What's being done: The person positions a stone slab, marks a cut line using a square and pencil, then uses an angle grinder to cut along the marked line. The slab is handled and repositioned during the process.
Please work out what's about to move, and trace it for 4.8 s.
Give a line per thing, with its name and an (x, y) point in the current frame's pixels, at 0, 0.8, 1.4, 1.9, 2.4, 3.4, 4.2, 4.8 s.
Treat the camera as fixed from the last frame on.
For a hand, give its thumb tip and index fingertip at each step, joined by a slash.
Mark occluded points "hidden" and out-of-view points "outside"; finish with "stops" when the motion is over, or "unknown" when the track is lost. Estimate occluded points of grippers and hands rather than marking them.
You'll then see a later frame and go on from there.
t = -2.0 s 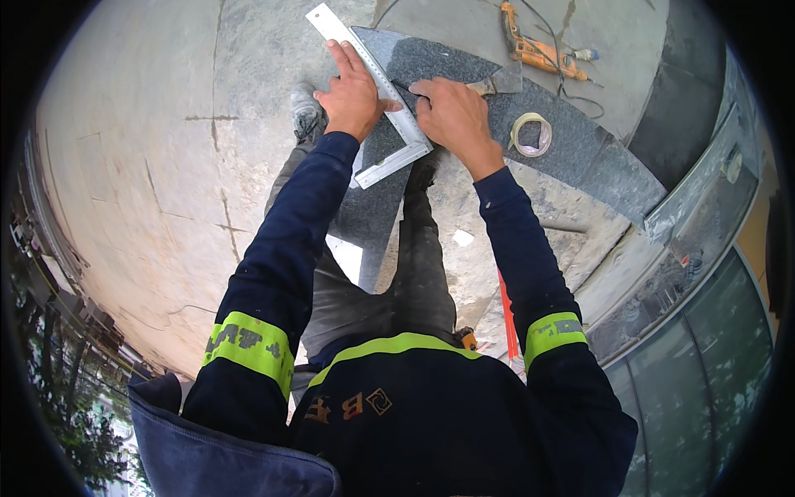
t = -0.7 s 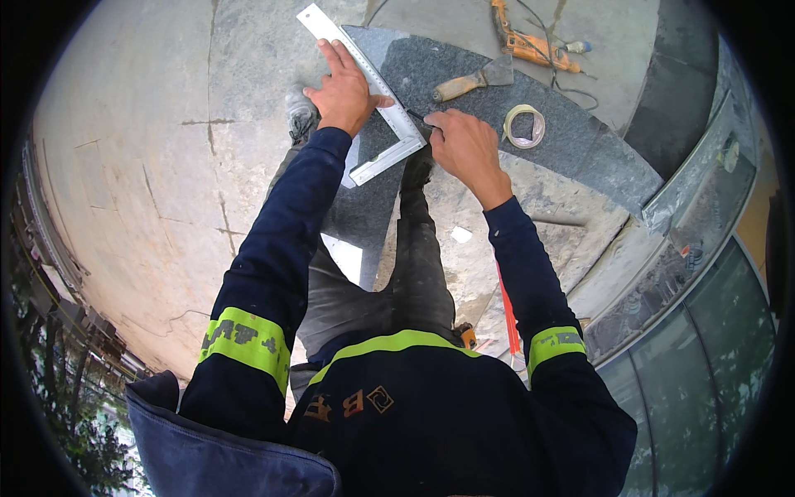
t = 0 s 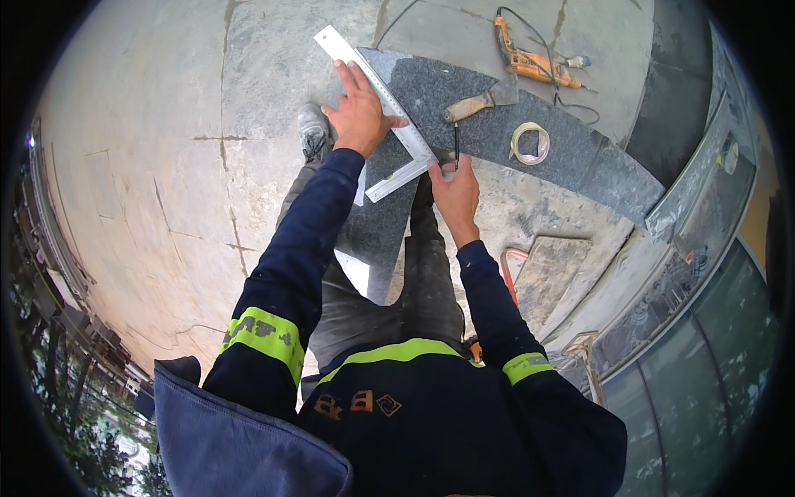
silver metal try square: (386, 103) (370, 160) (369, 166) (369, 166) (369, 166) (455, 151) (622, 190) (625, 188)
black pencil: (456, 147) (432, 202) (460, 189) (485, 242) (502, 276) (455, 232) (476, 195) (494, 162)
left hand: (400, 119)/(348, 65) (339, 115)/(331, 110) (325, 137)/(312, 133) (416, 232)/(418, 223) (468, 293)/(458, 291) (464, 191)/(433, 170) (408, 184)/(409, 170) (217, 147)/(222, 139)
right hand: (432, 161)/(450, 157) (418, 211)/(424, 205) (455, 211)/(451, 197) (476, 252)/(474, 234) (500, 285)/(493, 267) (442, 236)/(439, 227) (601, 178)/(592, 172) (480, 179)/(480, 164)

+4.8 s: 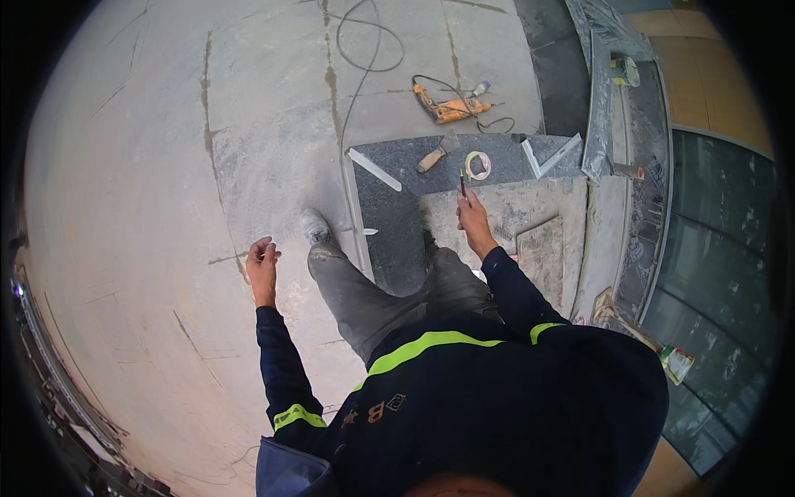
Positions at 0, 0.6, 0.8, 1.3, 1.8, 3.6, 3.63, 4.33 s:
black pencil: (463, 188) (442, 155) (439, 49) hidden hidden hidden hidden hidden
left hand: (271, 245)/(270, 240) (221, 296)/(223, 293) (205, 214)/(208, 208) (152, 87)/(156, 83) outside/(201, 0) outside outside outside
right hand: (460, 201)/(456, 193) (438, 160)/(432, 153) (441, 64)/(429, 48) unknown

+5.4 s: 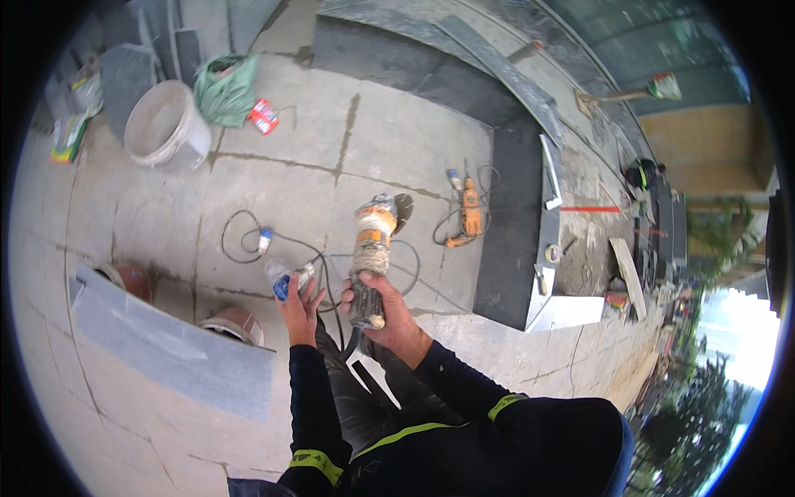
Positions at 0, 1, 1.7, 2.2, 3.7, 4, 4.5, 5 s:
orange and white angle grinder: (373, 255) outside (540, 482) (539, 492) outside outside (528, 474) (523, 467)
blue and white extension cord socket: (288, 286) (353, 355) (508, 489) (499, 480) (388, 334) (445, 398) (491, 463) (490, 483)
blue and white grinder plug: (265, 240) hidden (507, 478) hidden (434, 316) (456, 417) (511, 466) hidden
left hand: (293, 278)/(292, 277) (368, 347)/(359, 347) (507, 491)/(508, 477) (497, 483)/(498, 470) (397, 324)/(395, 323) (451, 392)/(444, 389) (491, 466)/(486, 449) (476, 486)/(495, 470)
right hand: (366, 276)/(355, 278) outside (518, 483)/(509, 473) (518, 493)/(507, 483) outside outside (505, 476)/(494, 464) (496, 469)/(490, 461)

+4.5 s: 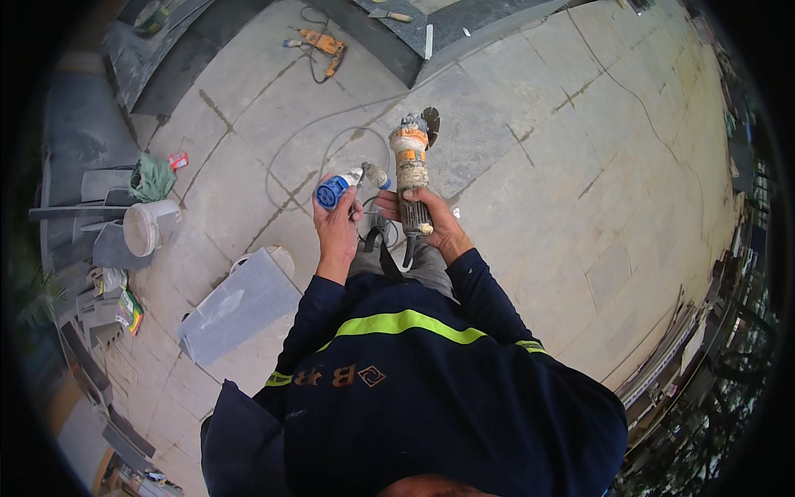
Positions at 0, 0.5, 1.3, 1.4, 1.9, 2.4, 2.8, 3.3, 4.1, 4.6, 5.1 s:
orange and white angle grinder: (412, 171) (396, 169) (443, 151) (443, 168) (490, 200) (491, 186) (489, 192) (489, 210) (481, 211) (478, 207) (476, 203)
blue and white extension cord socket: (335, 189) (373, 212) (366, 183) (380, 178) (408, 152) (437, 225) (413, 204) (383, 190) (385, 215) (390, 220) (405, 232)
blue and white grinder plug: (376, 176) hidden hidden hidden (423, 98) (464, 177) (444, 182) (438, 222) (438, 237) (443, 237) (448, 240)
left hand: (352, 192)/(337, 180) (378, 227)/(366, 193) (365, 193)/(396, 172) (368, 175)/(415, 163) (413, 168)/(426, 149) (434, 241)/(431, 207) (419, 219)/(406, 182) (371, 205)/(391, 172) (371, 232)/(402, 200) (379, 236)/(395, 200) (391, 246)/(390, 219)
right hand: (410, 194)/(392, 190) (388, 193)/(387, 189) (435, 205)/(419, 179) (436, 222)/(421, 194) (473, 237)/(466, 213) (473, 215)/(464, 197) (473, 220)/(458, 201) (479, 255)/(467, 232) (479, 254)/(465, 234) (477, 243)/(465, 232) (477, 237)/(466, 229)

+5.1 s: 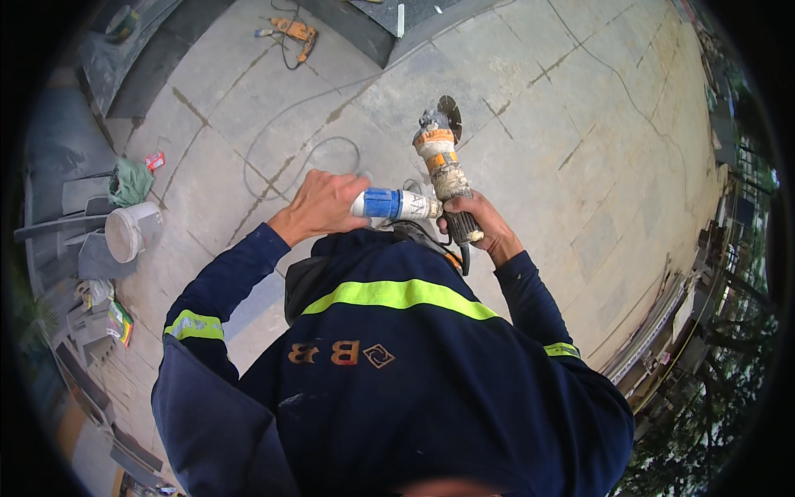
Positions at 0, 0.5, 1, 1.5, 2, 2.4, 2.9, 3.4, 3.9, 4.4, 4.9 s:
orange and white angle grinder: (446, 170) (445, 166) (441, 163) (541, 87) (564, 16) outside outside outside outside outside (436, 8)
blue and white extension cord socket: (374, 203) (388, 209) (384, 202) (310, 151) (312, 143) (363, 115) (377, 107) (381, 109) (397, 105) stops
blue and white grinder plug: (417, 206) (426, 206) (421, 201) (317, 133) (320, 124) (365, 97) (378, 91) (376, 95) (389, 91) stops
left hand: (363, 219)/(360, 192) (371, 227)/(368, 203) (368, 219)/(362, 197) (317, 158)/(302, 145) (324, 142)/(307, 137) (370, 111)/(357, 106) (378, 103)/(370, 99) (388, 113)/(378, 111) (457, 9)/(458, 14) outside (431, 0)/(430, 3)
right hand: (449, 204)/(438, 198) (450, 201)/(440, 197) (448, 195)/(435, 192) (537, 95)/(526, 92) (564, 25)/(554, 25) outside outside outside outside outside outside

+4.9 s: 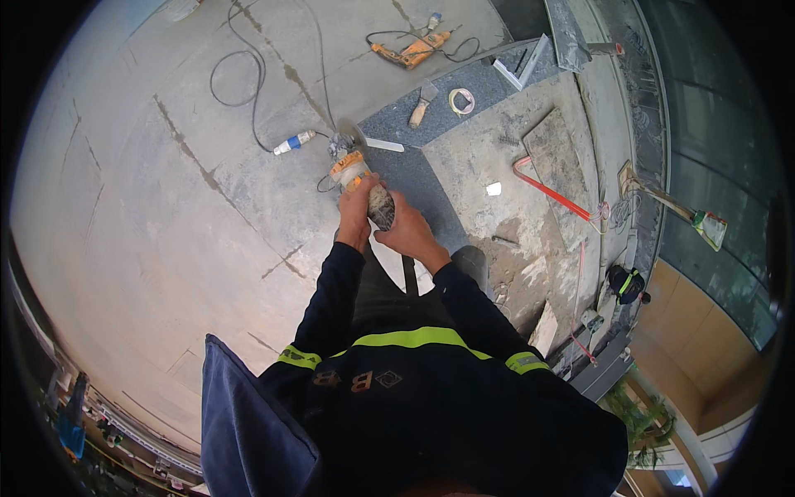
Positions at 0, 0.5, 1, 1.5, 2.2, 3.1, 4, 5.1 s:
orange and white angle grinder: (361, 183) (323, 216) (379, 210) (369, 165) (367, 155) stops
left hand: (374, 177)/(375, 178) (330, 208)/(333, 206) (383, 200)/(380, 198) (376, 154)/(370, 154) (373, 147)/(367, 146) stops
right hand: (377, 232)/(391, 194) (362, 247)/(361, 221) (417, 220)/(406, 201) (403, 178)/(392, 155) (398, 173)/(386, 142) (401, 171)/(387, 143) stops

